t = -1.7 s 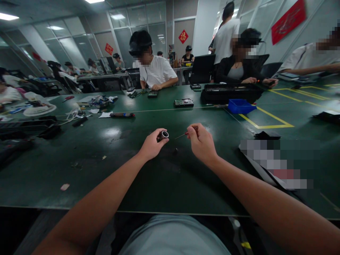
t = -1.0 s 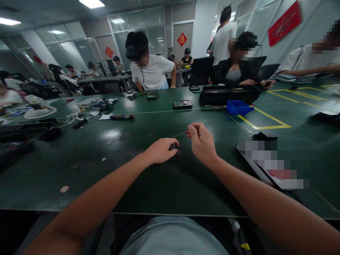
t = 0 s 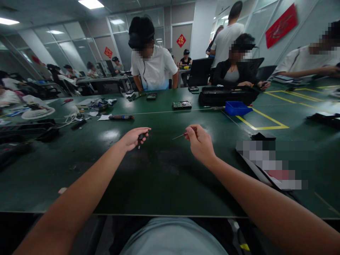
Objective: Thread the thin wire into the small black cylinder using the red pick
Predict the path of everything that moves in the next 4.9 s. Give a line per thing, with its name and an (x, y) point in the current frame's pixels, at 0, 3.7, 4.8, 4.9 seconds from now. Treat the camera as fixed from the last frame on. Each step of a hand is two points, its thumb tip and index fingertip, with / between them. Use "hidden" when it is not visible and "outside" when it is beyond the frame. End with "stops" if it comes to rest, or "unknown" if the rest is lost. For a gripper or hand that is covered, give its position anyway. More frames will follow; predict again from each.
black cylinder with silver ring: (141, 137) (55, 141) (163, 143) (163, 143)
left hand: (148, 131)/(150, 130) (60, 136)/(60, 129) (167, 147)/(170, 139) (166, 147)/(169, 138)

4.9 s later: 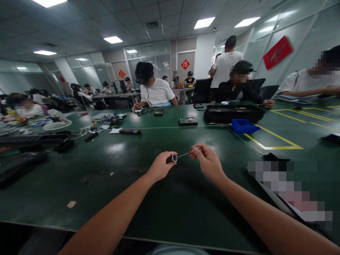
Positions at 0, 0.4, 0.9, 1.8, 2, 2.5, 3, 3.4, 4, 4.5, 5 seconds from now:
black cylinder with silver ring: (172, 159) (173, 160) (174, 159) (174, 158) (173, 157) (175, 159) (175, 161) (173, 159) (171, 160) (166, 155) (161, 151)
small dark end cap: (175, 158) (176, 159) (177, 158) (176, 157) (176, 156) (178, 159) (179, 161) (182, 170) (182, 170) hidden hidden
left hand: (175, 163)/(178, 155) (177, 164)/(180, 155) (178, 164)/(179, 155) (177, 163)/(178, 153) (177, 162)/(178, 152) (177, 164)/(180, 156) (178, 166)/(181, 157) (176, 164)/(178, 156) (178, 161)/(176, 160) (182, 170)/(183, 169) (168, 151)/(169, 151)
right hand: (194, 147)/(191, 149) (194, 147)/(192, 149) (191, 149)/(194, 155) (194, 147)/(192, 149) (196, 146)/(191, 149) (199, 143)/(197, 149) (197, 146)/(193, 151) stops

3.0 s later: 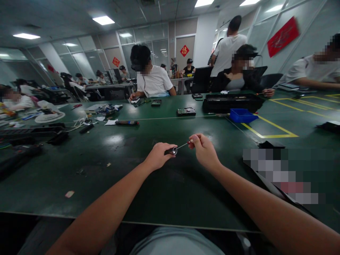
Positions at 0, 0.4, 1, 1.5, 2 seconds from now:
black cylinder with silver ring: (172, 151) (169, 149) (167, 150) (162, 145) (158, 141)
small dark end cap: (175, 151) (178, 159) (178, 159) hidden hidden
left hand: (174, 156)/(178, 147) (172, 154)/(175, 146) (174, 151)/(172, 149) (179, 159)/(180, 159) (164, 141)/(165, 141)

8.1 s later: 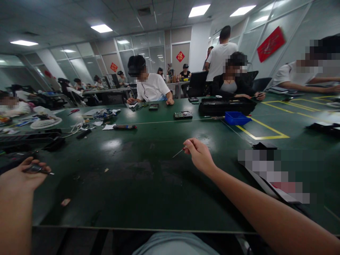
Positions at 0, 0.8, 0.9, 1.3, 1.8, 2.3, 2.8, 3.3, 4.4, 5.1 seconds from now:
black cylinder with silver ring: (35, 169) (151, 148) (161, 144) (170, 152) (169, 153) (169, 153) (169, 152) (168, 152) (169, 153) (167, 151)
red-handled thin metal pick: (182, 150) (184, 146) (183, 143) (184, 151) (184, 145) (183, 146) (183, 146) (181, 149) (183, 146) (186, 146)
small dark end cap: hidden hidden hidden (173, 152) (172, 153) (172, 152) (172, 151) (171, 152) (172, 152) (185, 159)
left hand: (34, 166)/(38, 160) (151, 145)/(155, 138) (166, 152)/(168, 140) (174, 158)/(176, 150) (172, 158)/(175, 149) (173, 158)/(175, 148) (172, 157)/(175, 148) (172, 157)/(174, 148) (173, 158)/(176, 149) (171, 156)/(172, 148)
right hand: (187, 141)/(184, 146) (186, 142)/(184, 144) (186, 142)/(184, 141) (182, 145)/(184, 150) (190, 141)/(188, 140) (189, 140)/(187, 142) (190, 139)/(188, 141) (184, 144)/(186, 147) (191, 137)/(188, 142) (194, 135)/(191, 140)

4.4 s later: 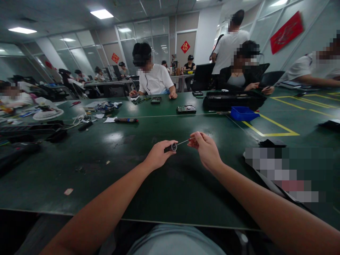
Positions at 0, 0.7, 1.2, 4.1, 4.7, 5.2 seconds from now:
black cylinder with silver ring: (172, 147) (170, 145) (175, 153) hidden hidden (36, 157)
small dark end cap: (175, 147) (188, 154) (188, 154) hidden hidden hidden
left hand: (175, 152)/(178, 143) (173, 150)/(174, 143) (182, 157)/(181, 153) unknown
right hand: (195, 131)/(191, 136) (199, 129)/(195, 135) (203, 129)/(198, 133) (197, 131)/(193, 135) stops

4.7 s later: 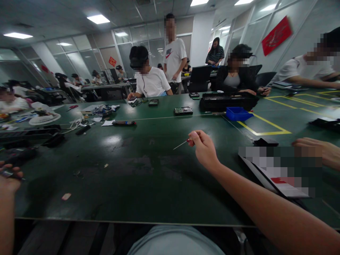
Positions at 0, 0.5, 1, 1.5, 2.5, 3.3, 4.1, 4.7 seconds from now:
black cylinder with silver ring: hidden (33, 163) (118, 138) (172, 151) (168, 148) stops
right hand: (192, 132)/(189, 137) (192, 132)/(188, 138) (190, 133)/(188, 138) (189, 134)/(187, 140) (189, 134)/(186, 137) (185, 139)/(184, 141) (188, 137)/(184, 137) (192, 131)/(189, 138)

